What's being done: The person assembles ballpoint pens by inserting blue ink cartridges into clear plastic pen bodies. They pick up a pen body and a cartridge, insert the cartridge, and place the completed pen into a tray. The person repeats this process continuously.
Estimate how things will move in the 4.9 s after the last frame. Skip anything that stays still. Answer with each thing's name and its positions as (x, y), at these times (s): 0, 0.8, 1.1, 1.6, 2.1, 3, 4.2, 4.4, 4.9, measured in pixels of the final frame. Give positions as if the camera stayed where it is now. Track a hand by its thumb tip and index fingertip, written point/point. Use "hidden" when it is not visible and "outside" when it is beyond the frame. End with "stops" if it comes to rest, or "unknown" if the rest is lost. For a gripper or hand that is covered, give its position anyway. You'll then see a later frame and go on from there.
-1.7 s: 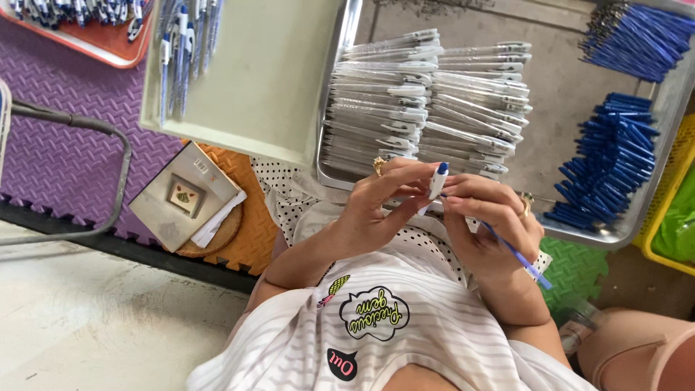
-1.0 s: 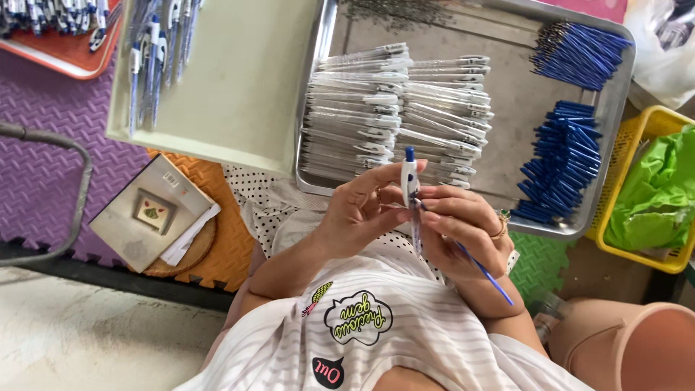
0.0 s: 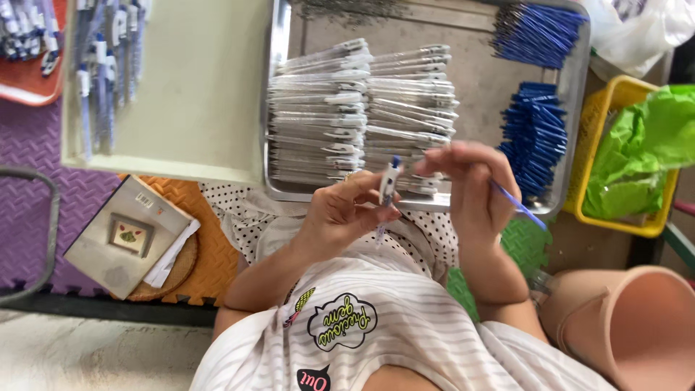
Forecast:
thin blue ink cartridge: (510, 198) (480, 190) (501, 182) (512, 186) (514, 191) (601, 172) (444, 186) (445, 186) (452, 182)
clear pen barrel with white clip: (386, 199) (398, 222) (404, 215) (406, 224) (408, 222) (376, 207) (379, 160) (376, 142) (363, 122)
blue pen plunger: (395, 163) (429, 178) (442, 184) (454, 192) (456, 194) hidden hidden hidden hidden
thin blue ink cartridge: hidden hidden hidden hidden hidden hidden (375, 162) (380, 145) (392, 148)
left hand: (390, 212)/(396, 174) (402, 228)/(417, 196) (402, 223)/(416, 194) (400, 236)/(423, 206) (402, 234)/(427, 207) (372, 223)/(385, 193) (377, 172)/(380, 146) (370, 143)/(375, 133) (355, 112)/(362, 108)
right hand: (480, 179)/(436, 169) (429, 179)/(429, 180) (446, 172)/(447, 172) (472, 193)/(454, 181) (472, 196)/(463, 187) (569, 149)/(561, 150) (418, 165)/(411, 159) (419, 167)/(413, 159) (429, 164)/(423, 160)

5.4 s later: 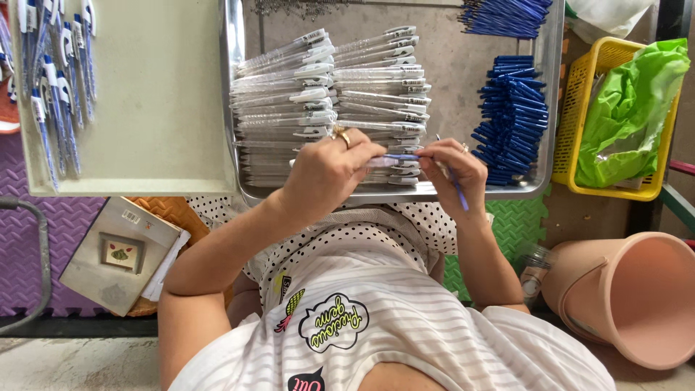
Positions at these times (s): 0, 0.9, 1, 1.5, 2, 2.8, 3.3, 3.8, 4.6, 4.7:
thin blue ink cartridge: (453, 177) (540, 22) (539, 23) (430, 191) (460, 156) (485, 158) (505, 146) (450, 220) (413, 243) (408, 245)
clear pen barrel with white clip: (353, 163) (267, 19) (260, 6) (329, 148) (381, 137) (376, 140) stops
thin blue ink cartridge: (391, 156) outside outside hidden hidden hidden hidden hidden hidden hidden
left hand: (379, 158)/(379, 151) outside outside (306, 141)/(295, 139) (159, 193)/(124, 176) (96, 56)/(85, 45) (105, 46)/(93, 7) (359, 217)/(345, 170) stops
right hand: (417, 163)/(415, 156) outside outside (382, 170)/(384, 148) (427, 141)/(429, 133) (477, 137)/(486, 143) (482, 141)/(489, 136) (388, 211)/(424, 214) (360, 205)/(369, 219) (358, 204)/(366, 219)

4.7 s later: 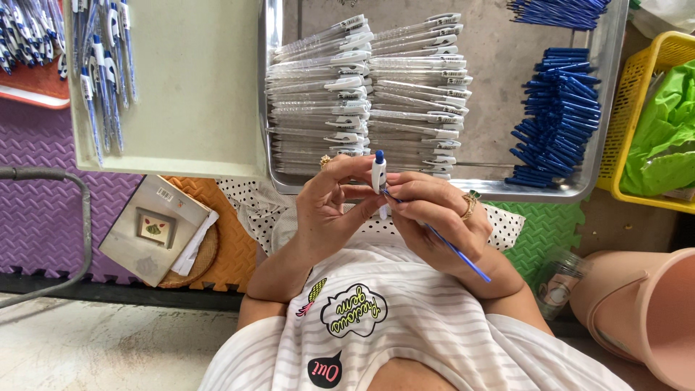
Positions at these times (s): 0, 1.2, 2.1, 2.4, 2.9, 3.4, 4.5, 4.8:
thin blue ink cartridge: (437, 236) (458, 154) (475, 156) (486, 146) (567, 119) (617, 160) hidden hidden
clear pen barrel with white clip: (380, 185) (398, 204) (398, 216) (398, 211) (398, 207) (393, 204) (377, 188) (383, 188)
blue pen plunger: (379, 156) hidden (429, 170) (443, 155) (512, 127) (570, 132) hidden hidden
left hand: (384, 201)/(372, 160) (403, 214)/(404, 180) (404, 222)/(412, 189) (404, 218)/(412, 185) (402, 216)/(411, 182) (395, 212)/(402, 181) (381, 202)/(384, 175) (389, 199)/(393, 168)
right hand: (386, 191)/(395, 206) (407, 168)/(415, 162) (432, 160)/(425, 168) (443, 150)/(431, 142) (522, 113)/(520, 108) (584, 137)/(590, 139) unknown

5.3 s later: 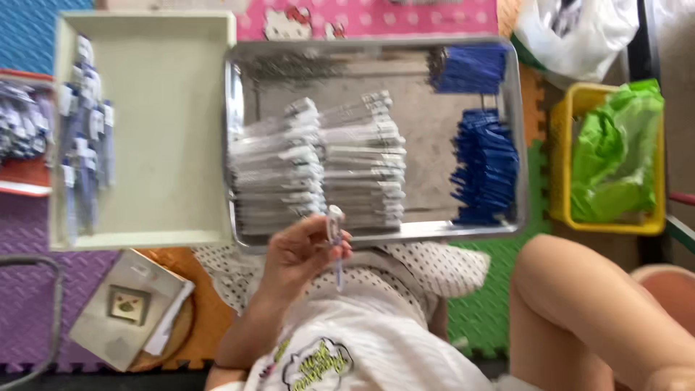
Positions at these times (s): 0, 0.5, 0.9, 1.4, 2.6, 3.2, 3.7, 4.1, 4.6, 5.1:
thin blue ink cartridge: hidden hidden (407, 226) (387, 207) (406, 201) (408, 213) (445, 204) (496, 143) (489, 63) (365, 168)
clear pen barrel with white clip: (337, 245) (340, 246) (338, 238) (306, 197) (249, 168) (249, 197) (322, 179) (260, 72) (259, 89) (299, 152)
thin blue ink cartridge: hidden hidden hidden (303, 198) (350, 181) (366, 174) (415, 162) (458, 98) (459, 55) hidden
left hand: (337, 251)/(337, 224) (347, 253)/(343, 224) (347, 244)/(346, 226) (299, 207)/(304, 195) (224, 163)/(233, 147) (249, 174)/(255, 168) (336, 189)/(338, 194) (278, 66)/(275, 66) (268, 54)/(280, 52) (310, 148)/(294, 149)

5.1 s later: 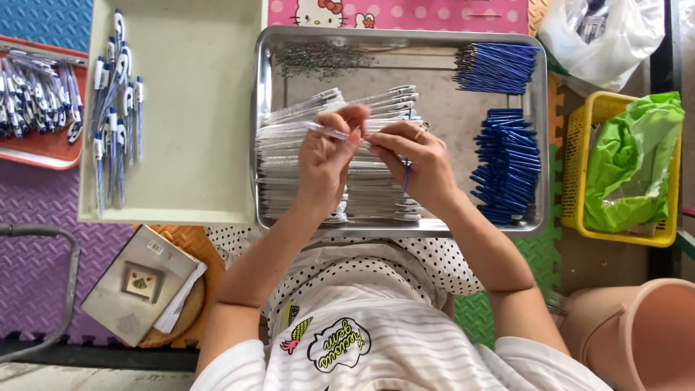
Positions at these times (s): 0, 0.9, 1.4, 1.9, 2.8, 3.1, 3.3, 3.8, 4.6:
thin blue ink cartridge: (407, 157) (490, 187) (490, 186) (457, 221) (429, 290) (433, 291) (431, 289) (423, 306) (409, 285)
clear pen barrel with white clip: hidden (132, 108) (273, 190) (359, 230) (356, 234) (360, 236) (359, 232) (354, 230) (353, 220)
blue pen plunger: hidden hidden (252, 129) (337, 184) (340, 219) (345, 222) (344, 216) (338, 218) (342, 207)
thin blue ink cartridge: hidden hidden (279, 208) (366, 245) hidden hidden hidden hidden hidden
left hand: (358, 133)/(342, 133) (146, 118)/(143, 108) (271, 195)/(260, 169) (363, 245)/(359, 194) (361, 248)/(360, 216) (365, 249)/(366, 219) (366, 246)/(368, 216) (364, 245)/(364, 218) (362, 234)/(360, 207)
right hand: (372, 147)/(368, 140) (500, 174)/(470, 179) (481, 185)/(481, 176) (409, 244)/(432, 227) (371, 246)/(370, 262) (376, 246)/(375, 263) (372, 247)/(375, 261) (372, 251)/(372, 263) (369, 240)/(365, 247)

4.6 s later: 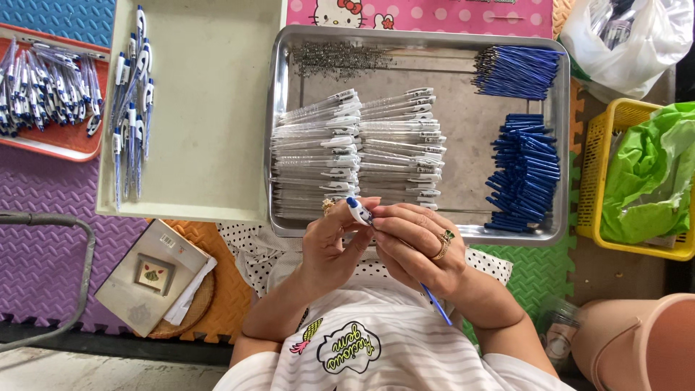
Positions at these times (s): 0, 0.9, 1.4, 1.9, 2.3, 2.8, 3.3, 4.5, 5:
thin blue ink cartridge: (418, 282) (456, 211) (590, 195) (564, 203) (476, 220) (462, 220) (455, 218) (466, 212) (538, 76)
clear pen barrel with white clip: (363, 216) (398, 238) (380, 220) (388, 223) (400, 211) (377, 170) (379, 168) (371, 175) (309, 56)
blue pen plunger: (352, 202) (466, 173) (534, 156) (541, 164) hidden hidden hidden hidden hidden
thin blue ink cartridge: hidden (394, 256) (387, 246) (381, 238) (395, 213) (390, 177) (396, 183) (418, 181) (510, 60)
left hand: (371, 230)/(371, 203) (399, 248)/(412, 215) (382, 235)/(395, 199) (394, 231)/(404, 197) (355, 193)/(414, 193) (368, 167)/(371, 160) (369, 165)/(374, 160) (399, 170)/(395, 177) (348, 53)/(346, 37)
right hand: (379, 236)/(375, 242) (411, 195)/(409, 201) (558, 153)/(557, 152) (552, 174)/(551, 171) (438, 191)/(431, 188) (425, 196)/(424, 189) (422, 194)/(422, 189) (444, 185)/(442, 182) (534, 60)/(533, 56)

